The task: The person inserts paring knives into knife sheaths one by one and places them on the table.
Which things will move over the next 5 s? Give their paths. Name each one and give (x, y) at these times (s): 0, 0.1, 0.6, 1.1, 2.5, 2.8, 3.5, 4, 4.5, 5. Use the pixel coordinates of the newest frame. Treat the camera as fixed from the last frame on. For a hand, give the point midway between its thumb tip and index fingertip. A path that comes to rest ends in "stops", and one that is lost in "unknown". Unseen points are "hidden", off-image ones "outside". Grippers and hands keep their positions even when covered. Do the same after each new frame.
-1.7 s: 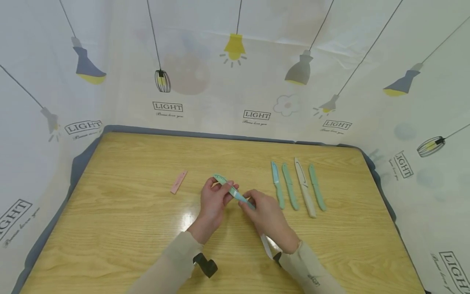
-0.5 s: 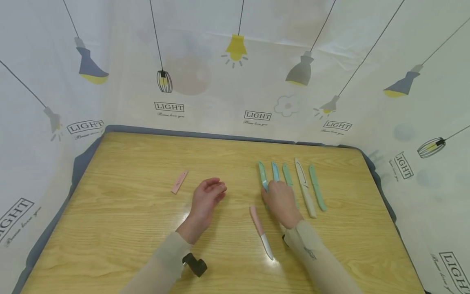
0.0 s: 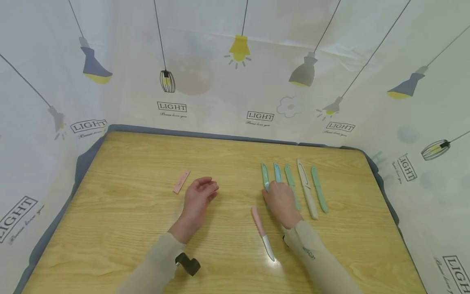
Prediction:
pink knife sheath: (181, 181) (181, 181) hidden hidden (187, 176) (187, 175) (194, 181) stops
pink-handled paring knife: (263, 234) (263, 234) (263, 234) (263, 234) (263, 234) (263, 234) (263, 235) (258, 234) (246, 222) (246, 219)
left hand: (215, 179) (212, 179) (198, 173) (194, 173) stops
right hand: (266, 192) (267, 192) (265, 191) (265, 195) (266, 198) (264, 202) (258, 215) (254, 219) (251, 216) (249, 216)

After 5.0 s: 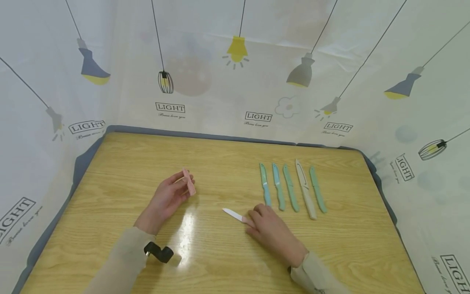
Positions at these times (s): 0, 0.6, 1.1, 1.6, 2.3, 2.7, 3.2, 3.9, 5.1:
pink knife sheath: (189, 182) (191, 183) (199, 183) (204, 183) (208, 182) (210, 183) (211, 182) (215, 184) (221, 187)
pink-handled paring knife: (245, 220) (246, 220) (248, 209) (245, 206) (241, 204) (240, 204) (238, 205) (237, 203) (235, 201)
left hand: (191, 173) (192, 172) (199, 174) (205, 174) (209, 174) (210, 173) (211, 173) (216, 176) (221, 180)
right hand: (247, 216) (250, 218) (251, 209) (244, 205) (241, 203) (240, 204) (238, 204) (237, 202) (235, 201)

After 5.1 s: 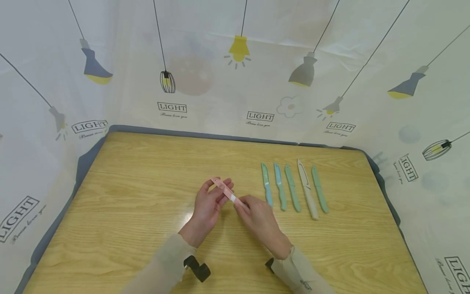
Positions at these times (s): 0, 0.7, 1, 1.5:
pink knife sheath: (222, 187) (224, 189) (228, 187) (248, 173)
pink-handled paring knife: (236, 201) (235, 201) (237, 201) (250, 186)
right hand: (236, 201) (237, 201) (241, 199) (253, 190)

